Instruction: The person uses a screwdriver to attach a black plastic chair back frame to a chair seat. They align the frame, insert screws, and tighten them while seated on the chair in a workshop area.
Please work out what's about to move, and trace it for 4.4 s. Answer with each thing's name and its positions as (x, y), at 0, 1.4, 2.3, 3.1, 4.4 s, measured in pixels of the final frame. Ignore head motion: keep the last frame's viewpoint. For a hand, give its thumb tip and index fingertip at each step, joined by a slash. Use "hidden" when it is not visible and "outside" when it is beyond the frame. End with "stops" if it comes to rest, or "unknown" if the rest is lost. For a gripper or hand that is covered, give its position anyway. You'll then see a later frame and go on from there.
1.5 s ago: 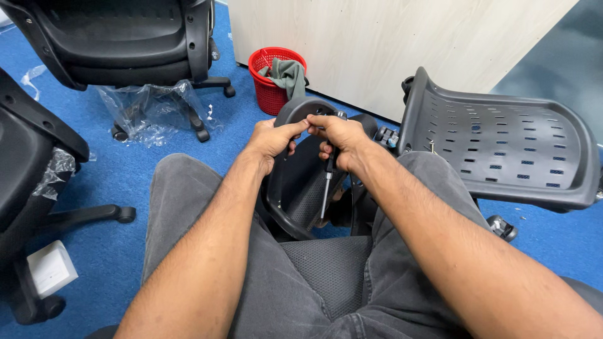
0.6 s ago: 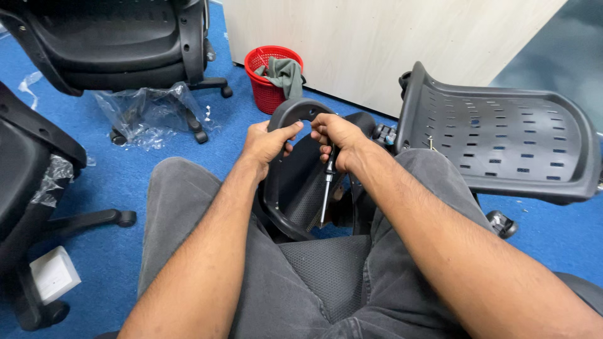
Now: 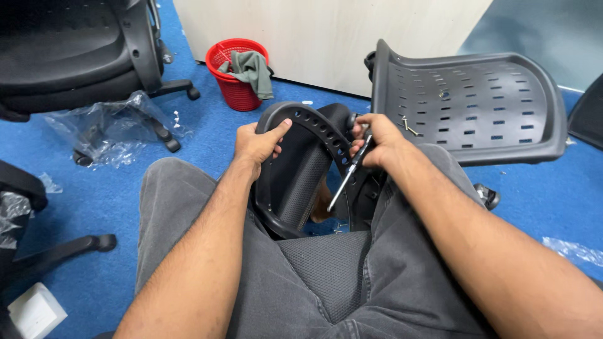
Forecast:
black plastic loop armrest frame: (303, 168) (306, 160) (263, 164) (240, 155) (287, 102)
black-handled screwdriver: (352, 169) (338, 166) (321, 156) (347, 194) (345, 150)
left hand: (289, 122)/(280, 135) (299, 114)/(295, 119) (201, 111)/(204, 126) (136, 122)/(146, 135) (158, 131)/(175, 135)
right hand: (357, 119)/(363, 126) (365, 147)/(351, 155) (347, 123)/(339, 134) (313, 158)/(325, 171) (337, 113)/(338, 106)

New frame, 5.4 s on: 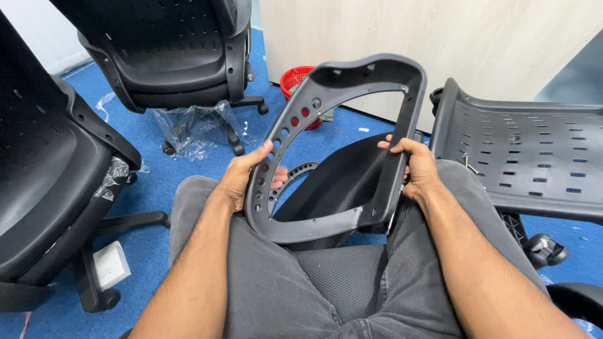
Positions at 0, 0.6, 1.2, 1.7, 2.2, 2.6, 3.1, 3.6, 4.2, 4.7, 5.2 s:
black plastic loop armrest frame: (337, 151) (337, 152) (320, 151) (326, 151) (335, 152) (336, 164) (345, 166) (350, 169) stops
black-handled screwdriver: (400, 193) (403, 192) (388, 157) (373, 125) (380, 128) (379, 124) (382, 126) (392, 126) (396, 129) (395, 128) (399, 124)
left hand: (267, 142)/(274, 160) (298, 143)/(295, 141) (289, 150)/(293, 150) (295, 159)/(295, 156) (296, 163)/(299, 157) (307, 167)/(309, 160) (317, 164)/(318, 156) (327, 164)/(322, 159) stops
right hand: (396, 149)/(390, 139) (393, 150)/(389, 145) (419, 113)/(406, 120) (411, 92)/(397, 106) (420, 98)/(403, 112) (409, 103)/(406, 107) (407, 107)/(404, 112) (420, 106)/(416, 111) (426, 117)/(420, 115) (425, 116)/(418, 113) (426, 101)/(421, 131)

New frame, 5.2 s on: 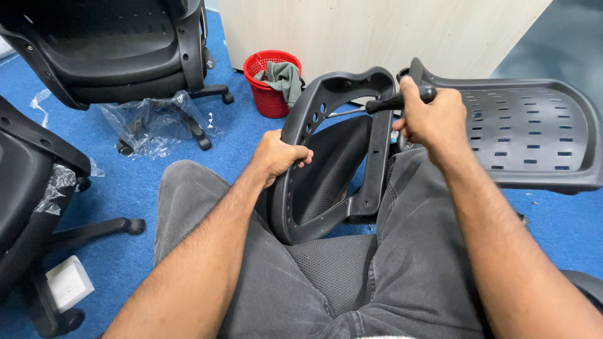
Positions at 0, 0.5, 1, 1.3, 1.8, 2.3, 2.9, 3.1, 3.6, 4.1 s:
right hand: (405, 81)/(401, 112) (387, 97)/(393, 83) (376, 97)/(392, 89) (389, 95)/(397, 89) (394, 105)/(399, 83) (393, 97)/(408, 78) (392, 101)/(403, 72) (395, 84)/(408, 87) (394, 98)/(405, 76) (395, 86)/(411, 77)

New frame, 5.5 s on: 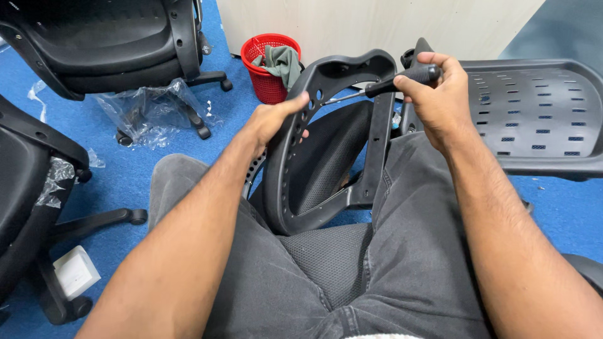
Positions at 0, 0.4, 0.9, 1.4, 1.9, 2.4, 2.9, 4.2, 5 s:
black plastic loop armrest frame: (328, 143) (324, 143) (325, 142) (327, 141) (328, 140) (328, 141) (327, 141) (319, 113) (325, 118)
black-handled screwdriver: (379, 89) (370, 93) (373, 94) (375, 98) (375, 110) (377, 118) (378, 113) (338, 91) (348, 84)
left hand: (308, 105)/(302, 124) (309, 118)/(304, 111) (307, 124)/(305, 109) (309, 124)/(306, 110) (309, 124)/(309, 108) (310, 123)/(308, 108) (308, 124)/(307, 108) (296, 114)/(287, 101) (306, 115)/(301, 96)
right hand: (398, 82)/(413, 61) (385, 80)/(393, 79) (387, 79)/(389, 78) (392, 91)/(407, 70) (400, 116)/(402, 95) (402, 119)/(400, 109) (406, 114)/(404, 103) (308, 88)/(311, 97) (314, 85)/(319, 90)

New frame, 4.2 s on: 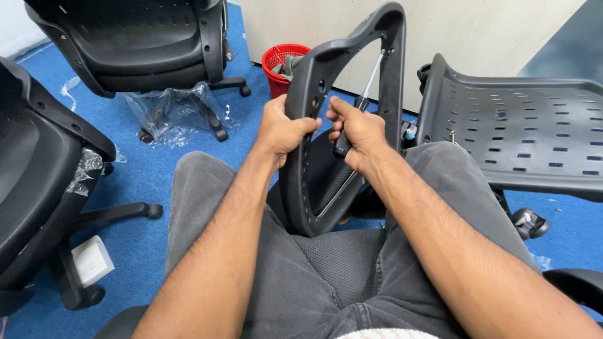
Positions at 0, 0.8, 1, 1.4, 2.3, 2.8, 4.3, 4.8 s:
black plastic loop armrest frame: (341, 122) (347, 128) (347, 126) (349, 126) (359, 124) (366, 87) (348, 147) (348, 148)
black-handled screwdriver: (361, 104) (370, 97) (367, 96) (368, 94) (371, 92) (377, 71) (350, 132) (348, 133)
left hand: (320, 123)/(312, 110) (329, 123)/(325, 105) (328, 122)/(324, 104) (327, 123)/(325, 105) (340, 117)/(340, 106) (334, 110)/(333, 88) (330, 157)/(324, 158) (327, 159)/(322, 157)
right hand: (333, 99)/(334, 108) (338, 96)/(342, 101) (336, 98)/(338, 102) (337, 98)/(338, 103) (349, 101)/(349, 110) (341, 79)/(342, 92) (329, 146)/(332, 154) (328, 149)/(329, 153)

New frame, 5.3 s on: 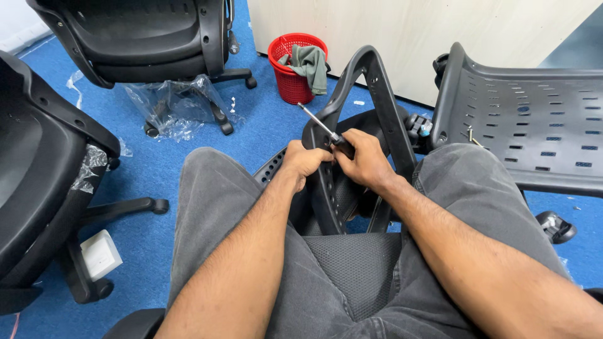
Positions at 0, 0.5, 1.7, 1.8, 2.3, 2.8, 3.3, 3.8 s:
black plastic loop armrest frame: (356, 146) (356, 144) (356, 142) (353, 145) (352, 150) (350, 149) (346, 150) (341, 151)
black-handled screwdriver: (334, 137) (329, 139) (335, 140) (338, 140) (453, 130) (460, 136) (386, 137) (374, 119)
left hand: (331, 158)/(329, 155) (329, 156)/(328, 153) (330, 151)/(326, 153) (329, 143)/(326, 148) (318, 141)/(313, 143) (317, 141)/(314, 142) (310, 128)/(311, 137) (318, 131)/(313, 145)
right hand: (336, 151)/(341, 144) (335, 152)/(335, 141) (335, 153)/(341, 147) (338, 151)/(344, 148) (437, 124)/(437, 130) (448, 135)/(451, 132) (376, 133)/(375, 136) (402, 95)/(363, 112)

